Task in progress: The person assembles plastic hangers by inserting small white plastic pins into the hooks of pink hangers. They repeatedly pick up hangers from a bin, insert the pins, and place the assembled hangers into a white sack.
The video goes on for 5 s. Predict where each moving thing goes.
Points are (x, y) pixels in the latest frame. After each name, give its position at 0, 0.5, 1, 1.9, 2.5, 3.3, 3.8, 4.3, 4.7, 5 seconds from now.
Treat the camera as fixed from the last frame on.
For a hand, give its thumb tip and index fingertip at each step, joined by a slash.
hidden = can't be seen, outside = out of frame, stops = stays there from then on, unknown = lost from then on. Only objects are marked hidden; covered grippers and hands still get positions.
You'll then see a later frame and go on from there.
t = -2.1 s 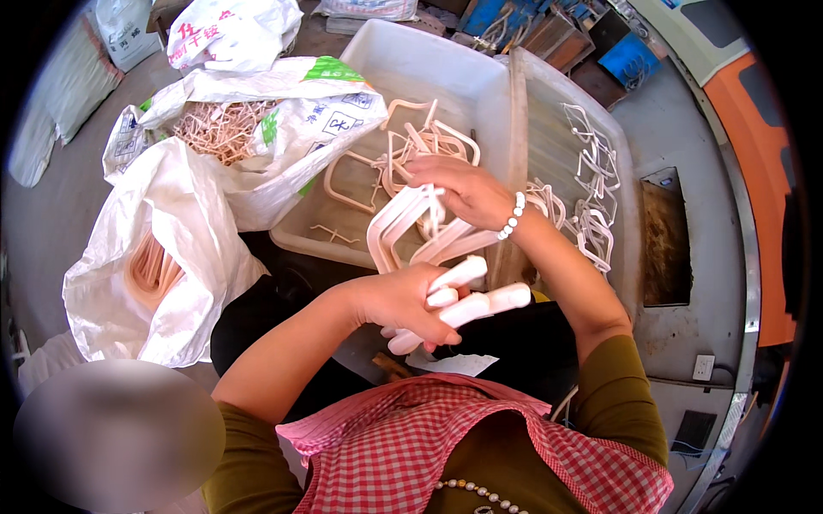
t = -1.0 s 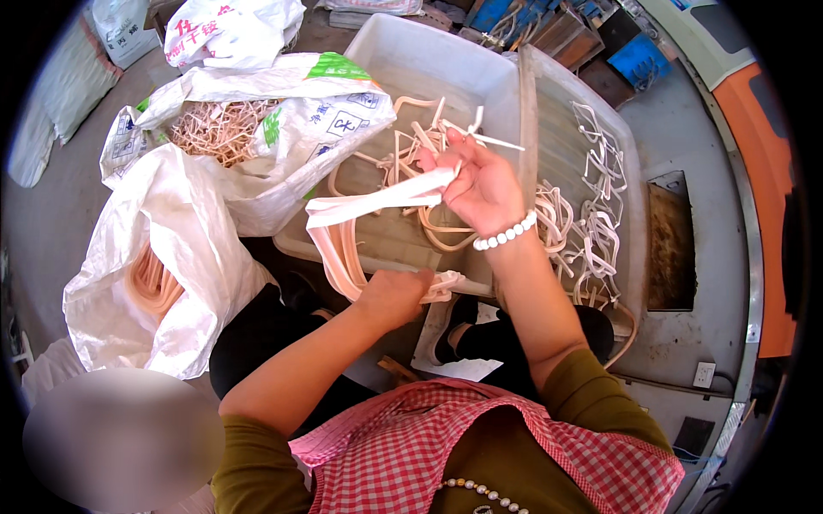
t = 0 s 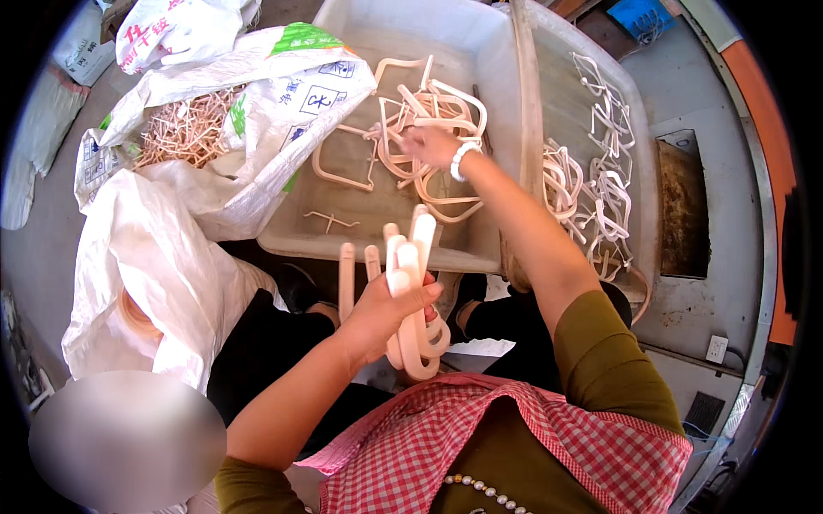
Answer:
bundle of pink plastic hangers: (401, 296) (359, 256) (354, 259) (356, 246) (373, 254) (398, 295) (390, 271) (367, 266) (332, 263) (363, 262)
pink U-shaped plastic hanger: (450, 208) (450, 208) (439, 208) (498, 217) (472, 295) (452, 348) (472, 345) (463, 351) (441, 346) (485, 354)
thin white branched plastic piece: hidden hidden hidden (401, 153) (408, 159) (420, 168) (442, 175) (424, 167) (474, 156) (503, 165)
left hand: (438, 288)/(432, 284) (378, 230)/(375, 228) (377, 239)/(373, 236) (373, 220)/(366, 214) (382, 207)/(388, 211) (414, 304)/(417, 260) (347, 290)/(365, 240) (289, 316)/(311, 261) (348, 292)/(341, 241) (394, 274)/(385, 233)
right hand: (403, 147)/(409, 147) (426, 146)/(420, 151) (427, 197)/(438, 207) (474, 190)/(476, 183) (491, 200)/(485, 196) (455, 225)/(426, 232) (410, 195)/(393, 191) (331, 175)/(340, 160) (399, 151)/(387, 166) (391, 181)/(389, 189)

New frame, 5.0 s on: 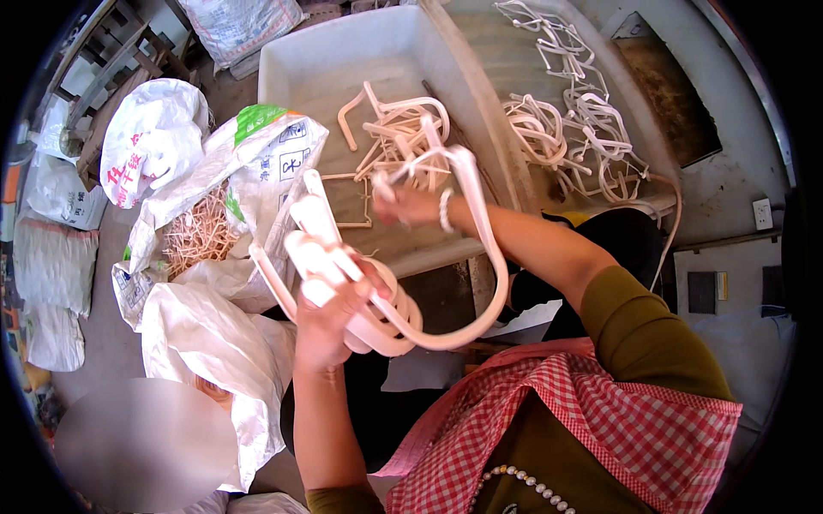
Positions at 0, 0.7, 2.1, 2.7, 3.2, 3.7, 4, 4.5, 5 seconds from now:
bundle of pink plastic hangers: (345, 283) (342, 288) (366, 276) (368, 274) (345, 261) (327, 268) (340, 270) (385, 280) (373, 271)
pink U-shaped plastic hanger: (457, 321) (436, 296) (443, 308) (433, 316) hidden hidden hidden hidden hidden
pink U-shaped plastic hanger: (390, 199) (428, 238) hidden hidden hidden hidden hidden hidden hidden
thin white branched plastic piece: (422, 154) (365, 139) (357, 146) (378, 129) (389, 120) outside hidden hidden hidden
left hand: (369, 283)/(357, 254) (308, 257)/(311, 234) (270, 243)/(320, 225) (390, 274)/(378, 241) (449, 307)/(429, 282) (386, 266)/(365, 245) (345, 251)/(335, 233) (386, 261)/(388, 244) (379, 257)/(382, 243)
right hand: (374, 206)/(378, 212) (380, 213)/(398, 229) (448, 136)/(445, 178) (361, 204)/(341, 178) (400, 129)/(393, 138) (289, 28)/(266, 27) (278, 198)/(283, 184) (396, 270)/(378, 264) (397, 285)/(393, 272)

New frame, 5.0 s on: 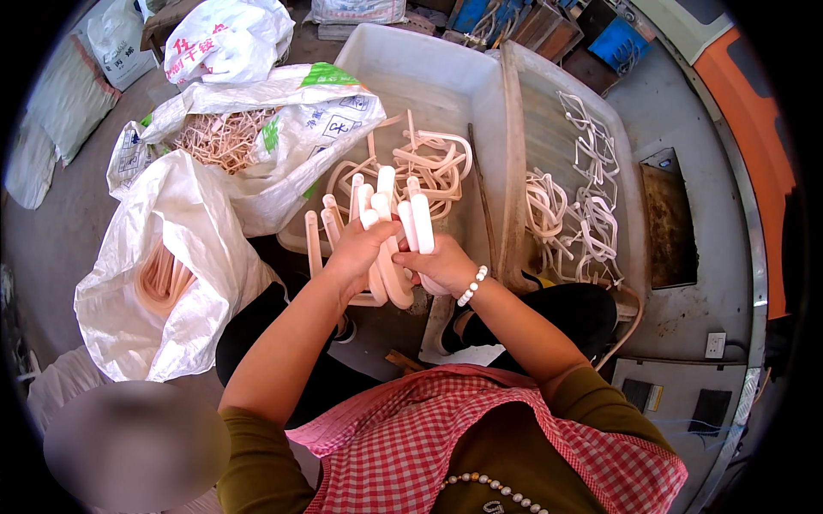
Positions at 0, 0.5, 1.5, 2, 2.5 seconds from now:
bundle of pink plastic hangers: (383, 238) (398, 245) (415, 206) (390, 207) (425, 325)
left hand: (398, 226)/(402, 219) (398, 213)/(402, 216) (347, 171)/(423, 189) (384, 197)/(417, 192) (465, 324)/(472, 317)
right hand: (397, 259)/(396, 249) (452, 262)/(443, 255) (480, 239)/(466, 234) (422, 231)/(394, 216) (457, 299)/(432, 294)

